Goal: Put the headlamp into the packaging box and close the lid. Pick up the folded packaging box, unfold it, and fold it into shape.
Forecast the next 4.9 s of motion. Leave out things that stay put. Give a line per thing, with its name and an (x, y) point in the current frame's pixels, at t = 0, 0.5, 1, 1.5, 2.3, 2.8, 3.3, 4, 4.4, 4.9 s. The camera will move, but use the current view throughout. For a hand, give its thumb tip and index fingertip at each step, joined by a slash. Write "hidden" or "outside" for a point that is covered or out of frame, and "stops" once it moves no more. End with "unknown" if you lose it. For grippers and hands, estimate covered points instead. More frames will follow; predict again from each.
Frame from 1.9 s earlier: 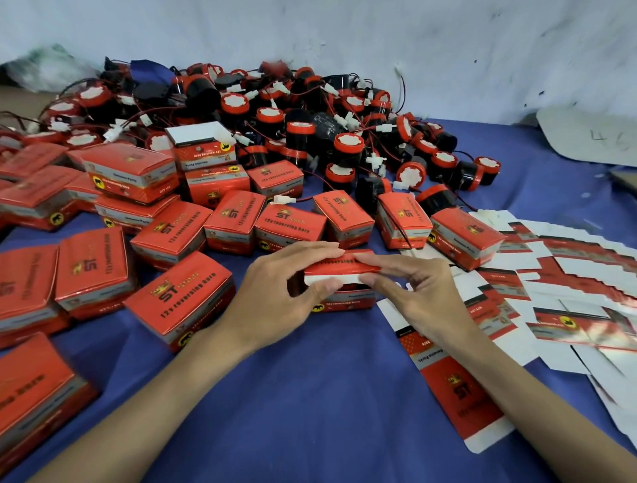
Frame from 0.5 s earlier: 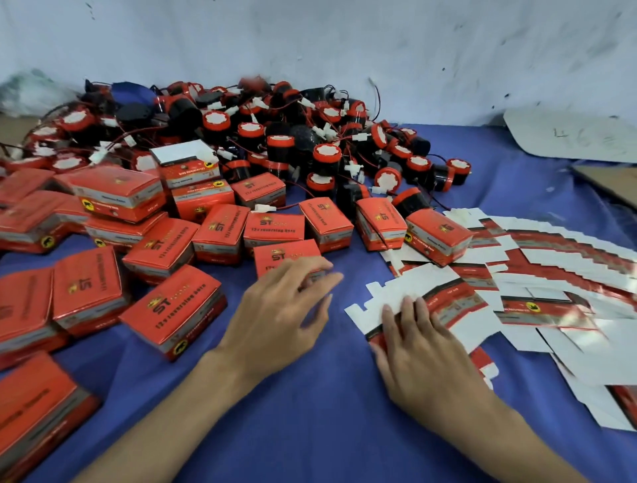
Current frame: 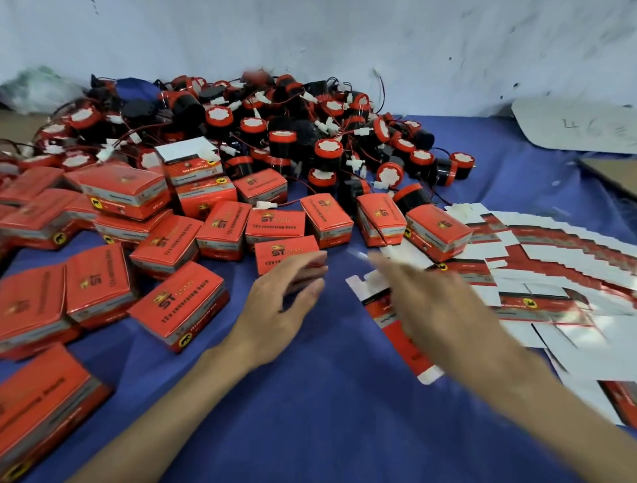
red packaging box: (413, 267) (365, 286) (342, 313) (330, 307) (355, 275) (345, 280) (344, 284) (346, 285) (342, 285) (362, 272)
left hand: (321, 281)/(330, 253) (342, 253)/(350, 276) (336, 286)/(349, 266) (315, 274)/(322, 257) (335, 225)/(338, 209) (326, 251)/(317, 212) (312, 221)/(325, 244) (341, 227)/(346, 245) (343, 219)/(344, 217) (365, 253)/(368, 225)
right hand: (410, 306)/(375, 260) (368, 237)/(354, 228) (341, 252)/(337, 237) (325, 291)/(311, 232) (375, 230)/(374, 233) (360, 244)/(373, 222) (377, 233)/(357, 250) (382, 230)/(360, 251) (365, 238)/(356, 265) (401, 227)/(394, 254)

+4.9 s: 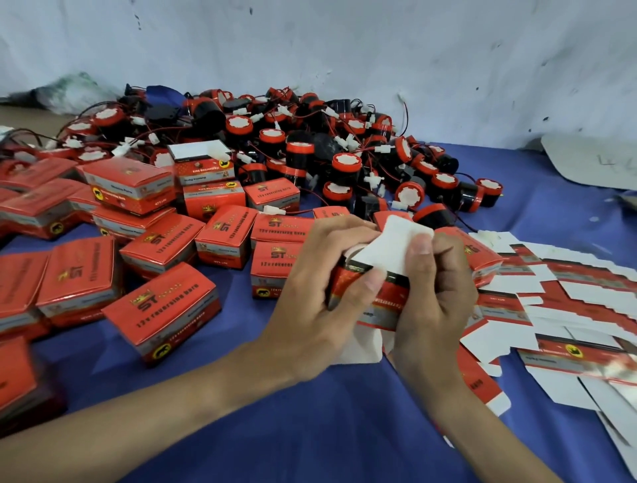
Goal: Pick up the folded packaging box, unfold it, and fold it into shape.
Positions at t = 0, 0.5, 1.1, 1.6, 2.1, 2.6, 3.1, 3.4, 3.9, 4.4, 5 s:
red packaging box: (373, 289) (361, 284) (358, 279) (360, 285) (364, 262) (351, 250) (344, 253) (345, 260) (345, 266) (347, 265) (360, 269)
left hand: (379, 265)/(384, 232) (347, 241)/(351, 245) (355, 277)/(338, 231) (350, 281)/(341, 242) (362, 288)/(346, 256) (338, 259)/(324, 215) (333, 281)/(324, 218) (347, 268)/(329, 239) (327, 283)/(326, 239) (335, 263)/(330, 242) (350, 278)/(345, 253)
right hand: (425, 238)/(413, 271) (396, 250)/(387, 245) (370, 268)/(389, 217) (363, 276)/(399, 218) (352, 281)/(340, 271) (354, 269)/(351, 223) (355, 273)/(332, 255) (339, 279)/(338, 248) (334, 284)/(331, 255) (344, 279)/(340, 245) (351, 281)/(335, 262)

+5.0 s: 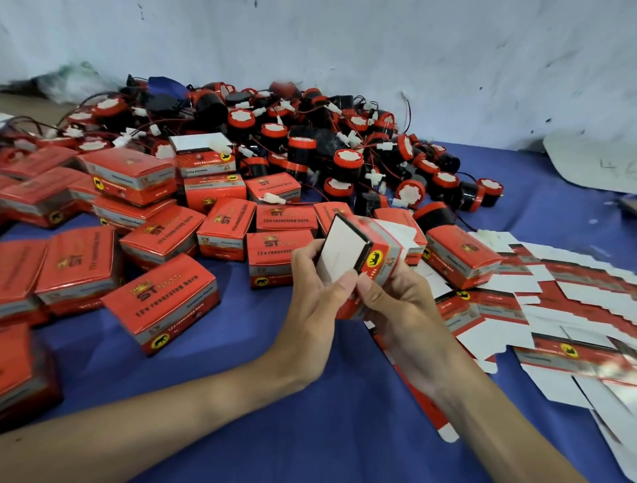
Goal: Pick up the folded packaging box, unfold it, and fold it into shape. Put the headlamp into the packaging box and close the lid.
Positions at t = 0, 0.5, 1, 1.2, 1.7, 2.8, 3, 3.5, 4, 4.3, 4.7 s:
red packaging box: (360, 264) (334, 300) (321, 299) (321, 298) (320, 317) (326, 303) (329, 300) (324, 305) (322, 296) (322, 302) (324, 307)
red and black wired headlamp: (434, 216) (434, 216) (426, 209) (424, 175) (311, 274) (318, 292) (324, 294) (313, 291) hidden hidden hidden
left hand: (349, 273)/(345, 248) (327, 294)/(322, 222) (306, 287)/(311, 256) (299, 282)/(310, 252) (321, 286)/(318, 248) (338, 287)/(318, 247) (346, 300)/(321, 249) (328, 290)/(321, 247) (343, 297)/(325, 248) (342, 309)/(330, 251) (328, 299)/(311, 265)
right hand: (351, 276)/(335, 257) (353, 300)/(344, 293) (413, 221)/(436, 202) (394, 202)/(424, 142) (295, 291)/(321, 223) (331, 255)/(350, 229) (353, 249)/(351, 237) (333, 269)/(315, 264) (287, 285)/(300, 304) (305, 258)/(311, 282) (314, 258)/(314, 275)

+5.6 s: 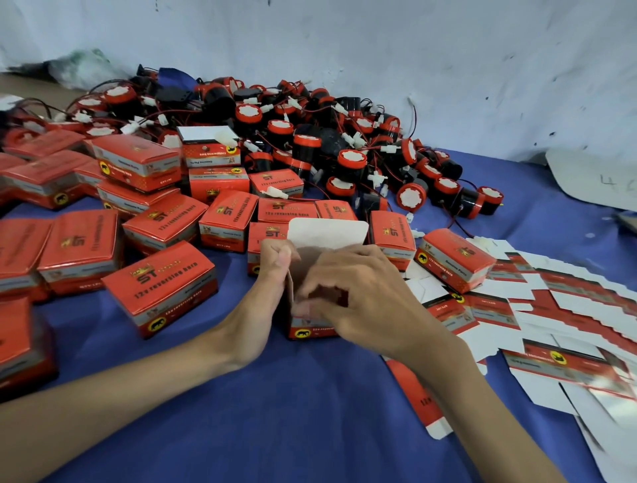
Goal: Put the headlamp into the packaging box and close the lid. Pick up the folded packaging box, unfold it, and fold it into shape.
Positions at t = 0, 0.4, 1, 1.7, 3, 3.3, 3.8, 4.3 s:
red packaging box: (320, 299) (320, 296) (326, 302) (316, 302) (323, 291) (305, 290) (283, 277) (253, 260)
red packaging box: (413, 383) (413, 383) (413, 383) (413, 383) (424, 351) (454, 332) (333, 260) (338, 342)
left hand: (291, 248)/(299, 243) (313, 261)/(303, 225) (322, 275)/(324, 260) (324, 295)/(327, 257) (309, 291)/(326, 279) (316, 299)/(324, 288) (309, 233)/(329, 235) (315, 319)/(348, 291)
right hand: (293, 300)/(296, 301) (313, 297)/(299, 307) (342, 273)/(340, 268) (332, 292)/(333, 271) (351, 316)/(363, 272) (378, 309)/(355, 251) (276, 318)/(282, 278) (332, 272)/(339, 222)

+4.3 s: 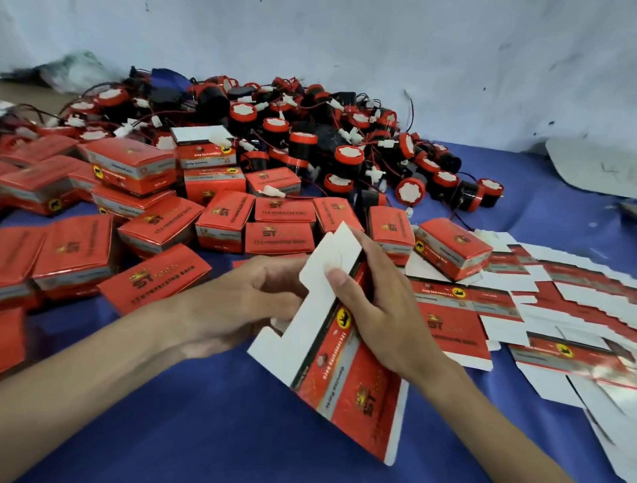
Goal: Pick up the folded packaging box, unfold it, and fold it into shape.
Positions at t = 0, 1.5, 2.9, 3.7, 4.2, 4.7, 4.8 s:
red packaging box: (338, 344) (320, 323) (319, 330) (316, 337) (325, 332) (290, 296) (304, 281)
left hand: (315, 320)/(348, 290) (291, 273)/(304, 241) (322, 271)/(349, 260) (313, 316)/(321, 301) (323, 286)/(309, 300) (258, 236)/(271, 237) (279, 227)/(277, 240)
right hand: (331, 271)/(338, 220) (350, 279)/(362, 221) (348, 287)/(312, 257) (371, 263)/(332, 291) (372, 266)/(328, 286) (297, 312)/(341, 217) (318, 284)/(342, 219)

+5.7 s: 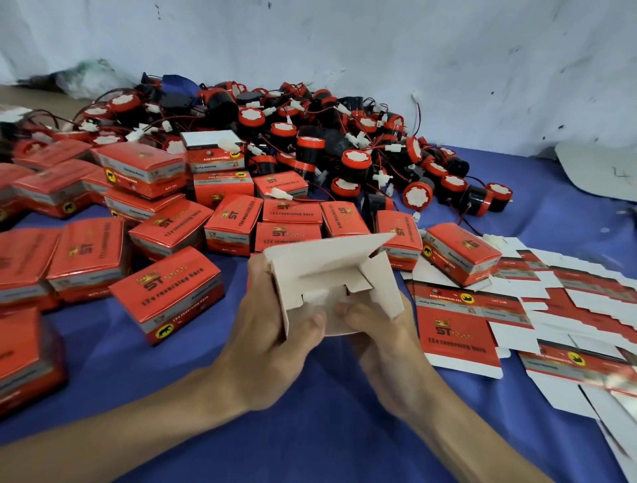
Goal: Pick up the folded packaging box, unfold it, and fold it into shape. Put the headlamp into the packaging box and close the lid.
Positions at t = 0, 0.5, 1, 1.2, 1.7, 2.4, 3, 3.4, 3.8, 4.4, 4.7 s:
red packaging box: (288, 236) (288, 236) (288, 236) (284, 219) (282, 214) (280, 208) stops
red packaging box: (268, 267) (268, 267) (268, 267) (244, 247) (237, 241) stops
red packaging box: (322, 287) (329, 288) (344, 301) (330, 280) (301, 237) (318, 300) (312, 301) (312, 295) (322, 293) (323, 295) (312, 295)
red and black wired headlamp: (376, 205) (376, 205) (376, 205) (376, 205) (385, 197) (331, 228) (311, 255) (300, 282) (307, 289) (305, 286) (282, 278)
red packaging box: (399, 237) (399, 237) (396, 226) (420, 230) (453, 235) (433, 240) stops
red packaging box: (461, 254) (461, 254) (461, 254) (461, 254) (502, 251) stops

